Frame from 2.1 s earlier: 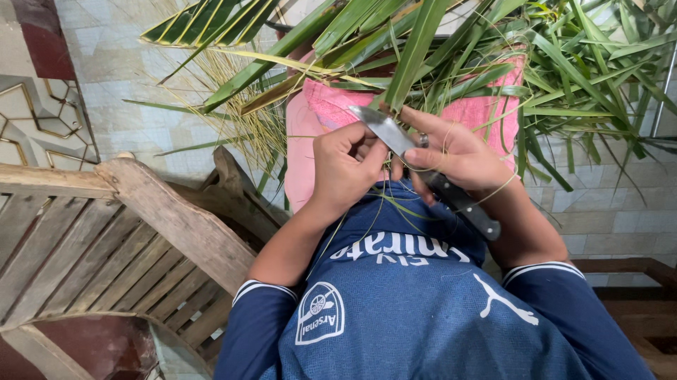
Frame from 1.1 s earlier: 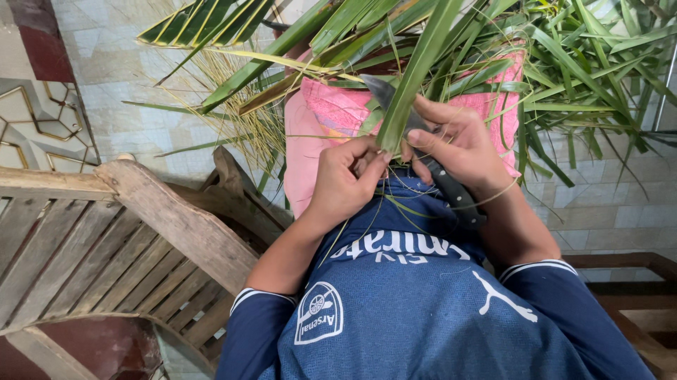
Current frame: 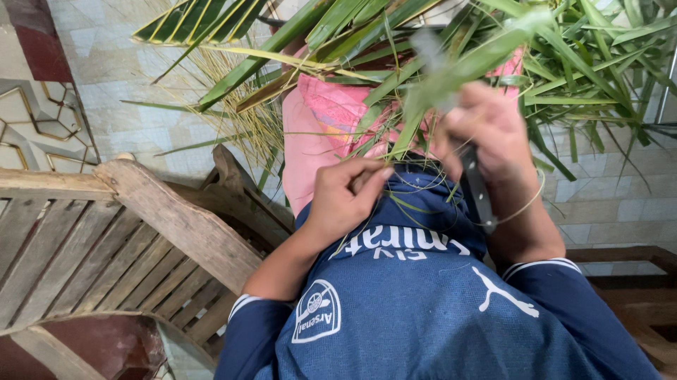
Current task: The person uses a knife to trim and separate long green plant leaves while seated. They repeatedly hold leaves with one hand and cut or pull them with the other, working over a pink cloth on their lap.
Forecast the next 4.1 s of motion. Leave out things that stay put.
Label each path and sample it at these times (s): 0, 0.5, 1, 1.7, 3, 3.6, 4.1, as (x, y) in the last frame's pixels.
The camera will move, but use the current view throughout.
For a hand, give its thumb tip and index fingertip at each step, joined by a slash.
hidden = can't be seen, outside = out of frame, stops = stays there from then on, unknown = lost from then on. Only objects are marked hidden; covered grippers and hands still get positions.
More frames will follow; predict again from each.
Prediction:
black-handled kitchen knife: (455, 127) (424, 169) (422, 169) (454, 128) (419, 161) (422, 167) (442, 136)
long green palm leaflet: (444, 84) (428, 85) (425, 92) (440, 92) (405, 88) (427, 92) (424, 110)
left hand: (388, 173)/(390, 165) (388, 166)/(390, 166) (391, 168)/(392, 172) (367, 193)/(368, 193) (377, 156)/(387, 157) (383, 169)/(393, 164) (364, 198)/(373, 191)
right hand: (446, 116)/(433, 77) (416, 151)/(402, 133) (415, 156)/(397, 139) (448, 115)/(424, 100) (413, 145)/(396, 106) (416, 145)/(397, 116) (433, 114)/(414, 99)

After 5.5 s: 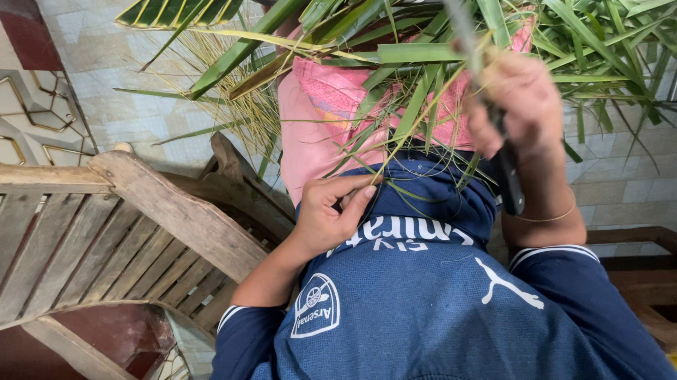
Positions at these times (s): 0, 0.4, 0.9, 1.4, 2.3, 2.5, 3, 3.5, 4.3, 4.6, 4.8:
black-handled kitchen knife: (487, 95) (420, 177) (450, 123) (585, 47) (567, 42) (559, 47) (533, 57) (551, 53) (382, 61) (365, 73) (408, 42)
long green palm leaflet: (439, 95) (418, 80) (433, 89) (389, 75) (120, 87) hidden hidden hidden hidden hidden hidden
long green palm leaflet: hidden hidden hidden hidden hidden hidden hidden hidden (211, 19) (61, 49) (191, 11)
long green palm leaflet: hidden hidden hidden hidden hidden hidden hidden hidden (387, 12) outside (313, 8)
left hand: (371, 188)/(381, 178) (380, 166)/(393, 160) (375, 179)/(387, 174) (315, 171)/(332, 150) (132, 98)/(136, 87) (147, 92)/(123, 102) outside outside (278, 85)/(287, 96) (164, 108)/(189, 49) (246, 45)/(260, 26)
right hand: (485, 68)/(458, 61) (415, 153)/(391, 128) (444, 104)/(424, 98) (586, 7)/outside (590, 18)/outside (605, 16)/outside (556, 31)/(534, 48) (570, 29)/(552, 48) (354, 56)/(351, 46) (327, 71)/(338, 61) (402, 38)/(375, 42)

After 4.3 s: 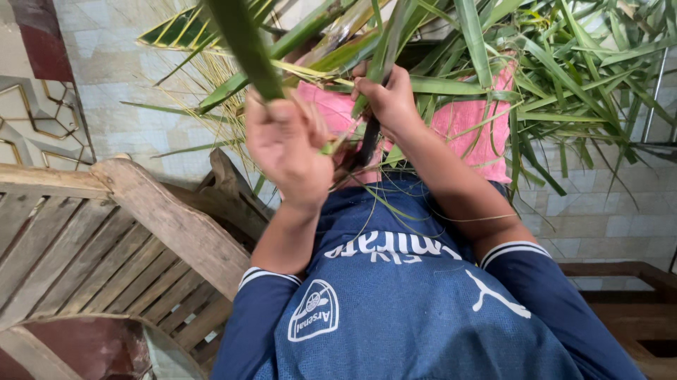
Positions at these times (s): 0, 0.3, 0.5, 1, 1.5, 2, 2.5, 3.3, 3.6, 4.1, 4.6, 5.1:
black-handled kitchen knife: (382, 90) (366, 99) (407, 74) (416, 130) (414, 157) (412, 154) (413, 143) (415, 139) (415, 135) (428, 122) (419, 125) (410, 131)
long green palm leaflet: (241, 42) (111, 57) (219, 35) (386, 53) (419, 59) (445, 69) (447, 76) (444, 67) (474, 69) (442, 70) (435, 71) (429, 67)
long green palm leaflet: (389, 47) (338, 32) (326, 40) (326, 40) hidden hidden hidden hidden hidden hidden hidden hidden
left hand: (293, 101)/(300, 111) (192, 114)/(217, 66) (265, 67)/(277, 52) (371, 83)/(378, 90) (384, 99)/(378, 115) (383, 120)/(380, 132) (381, 134)/(383, 139) (382, 128)/(390, 112) (383, 138)/(394, 112) (384, 149)/(399, 139) (375, 155)/(383, 146) (392, 121)/(389, 148)
right hand: (357, 84)/(355, 74) (333, 94)/(342, 87) (402, 70)/(377, 72) (413, 135)/(402, 129) (408, 147)/(406, 142) (411, 147)/(413, 99) (412, 130)/(400, 105) (412, 125)/(404, 115) (409, 128)/(403, 120) (418, 117)/(417, 99) (409, 128)/(418, 90) (399, 126)/(403, 92)

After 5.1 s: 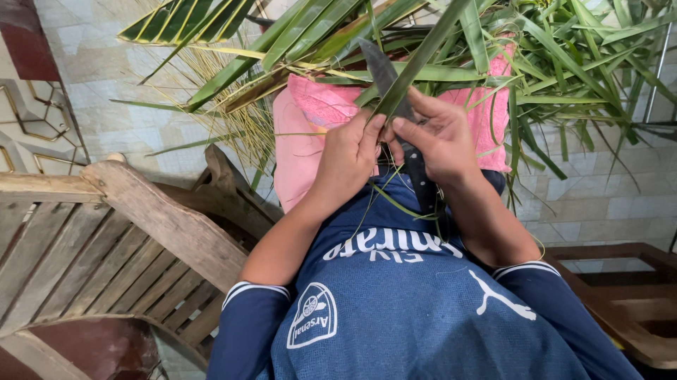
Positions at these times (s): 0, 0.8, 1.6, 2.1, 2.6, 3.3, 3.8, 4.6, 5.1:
black-handled kitchen knife: (404, 125) (413, 111) (406, 109) (422, 112) (402, 119) (399, 124) (420, 124) (432, 129) (400, 145)
long green palm leaflet: (421, 58) (423, 54) (389, 72) (393, 88) (391, 84) (395, 81) (418, 95) (433, 98) (413, 95)
left hand: (384, 116)/(383, 144) (313, 91)/(321, 95) (354, 126)/(357, 109) (345, 147)/(349, 136) (362, 128)/(371, 120) (369, 120)/(374, 122) (376, 161)/(381, 145) (381, 170)/(397, 164) (365, 177)/(372, 164)
right hand: (393, 120)/(396, 85) (398, 109)/(394, 84) (392, 99)/(394, 91) (408, 98)/(409, 85) (391, 113)/(389, 102) (390, 116)/(387, 108) (414, 129)/(424, 124) (429, 137)/(447, 100) (400, 150)/(410, 119)

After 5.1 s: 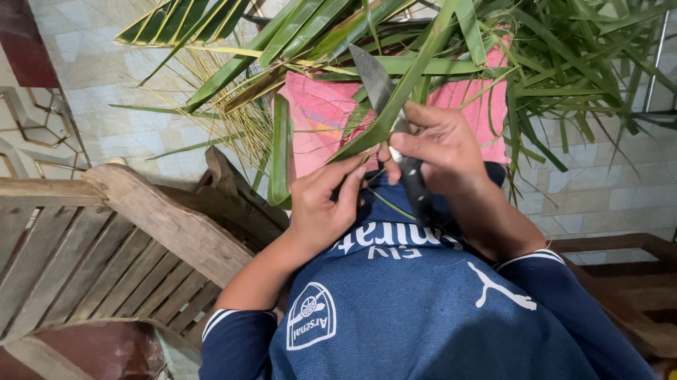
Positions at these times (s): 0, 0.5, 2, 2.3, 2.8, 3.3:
black-handled kitchen knife: (396, 137) (432, 108) (484, 94) (546, 56) (390, 165) (394, 160)
left hand: (362, 170)/(369, 157) (357, 174)/(359, 162) (365, 172)/(365, 167) (358, 172)/(358, 170) (360, 153)/(361, 146) (353, 164)/(357, 149)
right hand: (396, 142)/(405, 110) (431, 111)/(442, 82) (494, 49)/(493, 29) outside/(549, 16) (383, 157)/(367, 133) (389, 148)/(374, 133)

